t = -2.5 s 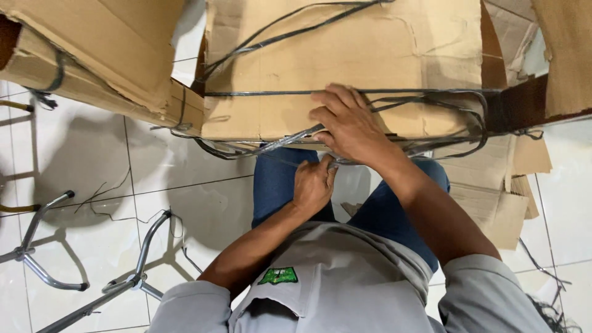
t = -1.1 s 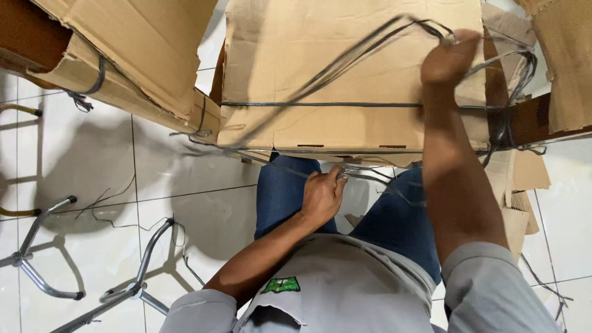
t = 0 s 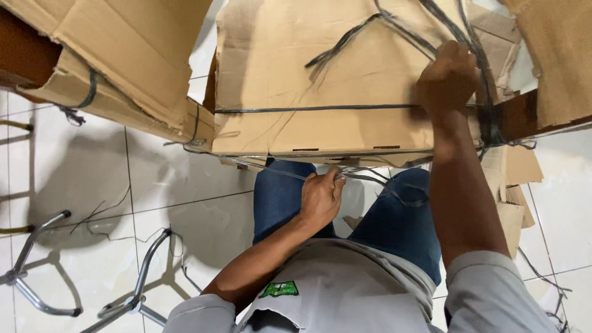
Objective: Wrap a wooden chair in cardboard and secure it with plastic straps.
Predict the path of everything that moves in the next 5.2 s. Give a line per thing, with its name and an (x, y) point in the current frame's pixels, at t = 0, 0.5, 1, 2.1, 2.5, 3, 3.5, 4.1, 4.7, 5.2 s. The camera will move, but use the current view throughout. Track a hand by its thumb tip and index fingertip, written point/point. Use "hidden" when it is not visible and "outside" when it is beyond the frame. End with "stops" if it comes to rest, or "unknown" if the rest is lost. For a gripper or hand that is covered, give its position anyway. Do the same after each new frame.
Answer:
long dark plastic strap: (421, 44) (408, 30) (382, 122) (419, 34) (419, 14) outside outside outside outside outside
left hand: (342, 178)/(339, 170) (341, 180)/(340, 175) (357, 124)/(352, 120) (371, 57)/(379, 74) (356, 32)/(362, 46) (346, 25)/(354, 37) (351, 19)/(358, 29) (362, 9)/(366, 23) outside outside
right hand: (445, 51)/(437, 50) (352, 62)/(338, 40) (420, 89)/(419, 63) (486, 13)/(474, 25) (509, 10)/(499, 7) (477, 25)/(470, 33) (392, 13)/(383, 17) outside outside outside

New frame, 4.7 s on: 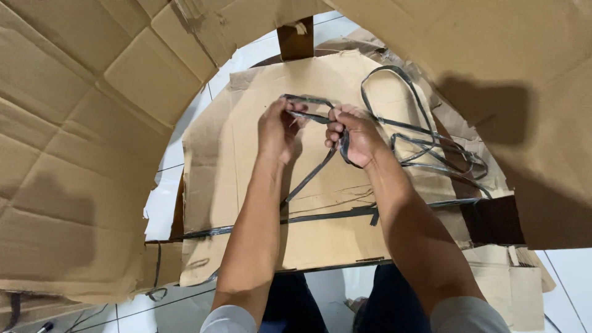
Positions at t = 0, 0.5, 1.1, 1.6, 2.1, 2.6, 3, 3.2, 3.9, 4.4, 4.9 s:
long dark plastic strap: (328, 118) (325, 120) (319, 133) (322, 135) (331, 122) (341, 110) (374, 102) (387, 101) (368, 95) (347, 112) (331, 94)
left hand: (287, 103)/(290, 111) (234, 97)/(241, 100) (216, 107)/(220, 103) (216, 107)/(219, 100) (229, 99)/(238, 107) (239, 96)/(244, 96) (280, 101)/(275, 94) (294, 105)/(286, 98) (295, 107)/(292, 102) (296, 107)/(293, 100) (294, 99)/(291, 94)
right hand: (335, 111)/(334, 117) (335, 110)/(341, 125) (329, 129)/(321, 133) (330, 136)/(325, 148) (342, 120)/(338, 132) (354, 120)/(346, 119) (378, 108)/(369, 110) (393, 104)/(381, 107) (372, 100)/(360, 107) (350, 61)/(342, 70) (323, 47)/(326, 51)

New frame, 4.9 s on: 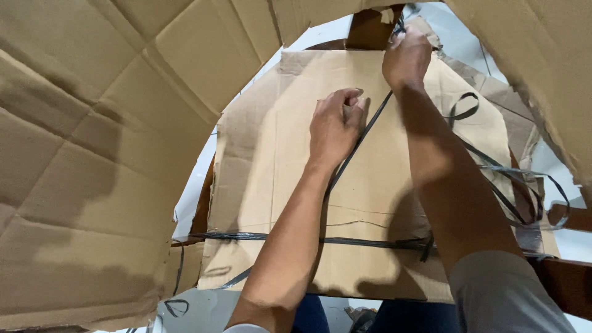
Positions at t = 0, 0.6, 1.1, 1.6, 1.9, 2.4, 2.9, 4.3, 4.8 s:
long dark plastic strap: (388, 97) (408, 70) (393, 84) (386, 89) (387, 89) (374, 89) (365, 65) (307, 118) (298, 133)
left hand: (365, 105)/(358, 96) (356, 98)/(352, 89) (335, 92)/(331, 86) (339, 36)/(328, 33) (334, 30)/(332, 21) (323, 41)/(325, 53) (299, 29)/(304, 43) (275, 155)/(285, 176) (280, 178)/(294, 198)
right hand: (397, 39)/(398, 44) (400, 42)/(387, 36) (392, 38)/(384, 38) (397, 37)/(389, 41) (397, 35)/(386, 38) (394, 36)/(395, 23) (396, 39)/(394, 46) (353, 101)/(357, 68) (344, 84)/(332, 46)

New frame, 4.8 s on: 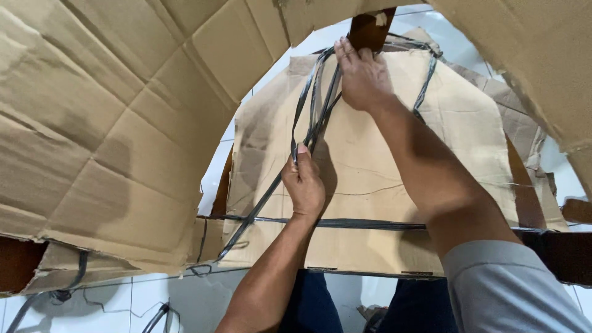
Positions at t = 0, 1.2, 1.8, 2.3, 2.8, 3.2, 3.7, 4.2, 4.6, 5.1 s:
long dark plastic strap: (313, 116) (353, 174) (368, 211) (364, 246) (417, 282) (409, 300) (421, 302) (448, 298) (434, 266) (436, 266)
left hand: (300, 148)/(312, 167) (383, 211)/(364, 202) (381, 271)/(382, 264) (398, 330)/outside outside outside outside outside outside outside/(462, 322)
right hand: (352, 75)/(340, 42) (413, 259)/(412, 257) outside outside outside outside outside outside outside outside

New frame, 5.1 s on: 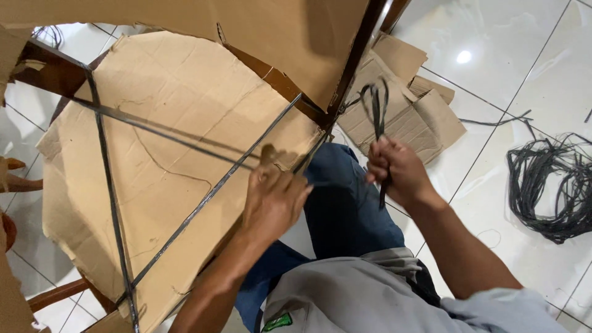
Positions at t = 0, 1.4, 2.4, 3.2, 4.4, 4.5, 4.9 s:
long dark plastic strap: (254, 168) (288, 81) (253, 99) (226, 106) (172, 156) (170, 163) (168, 162)
left hand: (314, 184)/(304, 181) (286, 76)/(290, 76) (227, 93)/(242, 101) (183, 105)/(205, 123) (84, 166)/(104, 170) (78, 170)/(101, 177) (93, 179)/(89, 179)
right hand: (381, 135)/(379, 152) (348, 64)/(340, 61) (378, 115)/(372, 110) (272, 112)/(263, 80) (198, 151)/(207, 149) (194, 152)/(204, 150) (199, 153)/(209, 151)

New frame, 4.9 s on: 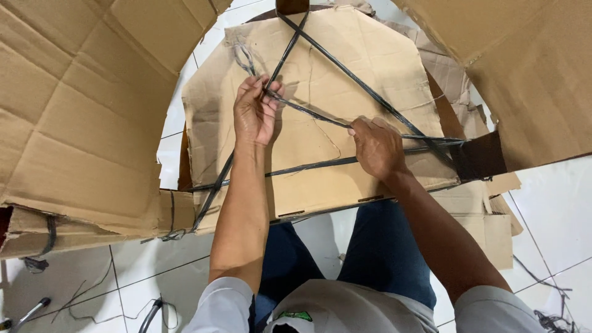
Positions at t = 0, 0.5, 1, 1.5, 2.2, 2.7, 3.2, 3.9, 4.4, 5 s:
long dark plastic strap: (319, 116) (306, 108) (285, 99) (288, 83) (289, 90) (287, 94) (287, 91) (287, 90) (297, 98) (328, 106)
left hand: (257, 83)/(253, 80) (225, 74)/(208, 62) (220, 81)/(206, 69) (227, 84)/(219, 90) (267, 106)/(256, 107) (280, 104)/(274, 95) (278, 87)/(282, 96) (274, 85)/(279, 92) (283, 89)/(286, 95) (294, 99)/(300, 86)
right hand: (350, 129)/(356, 133) (347, 126)/(344, 118) (295, 105)/(293, 106) (299, 93)/(294, 96) (297, 98)/(294, 99) (296, 99)/(295, 103) (297, 98)/(294, 98) (278, 96)/(278, 97) (296, 110)/(289, 118) (354, 101)/(358, 111)

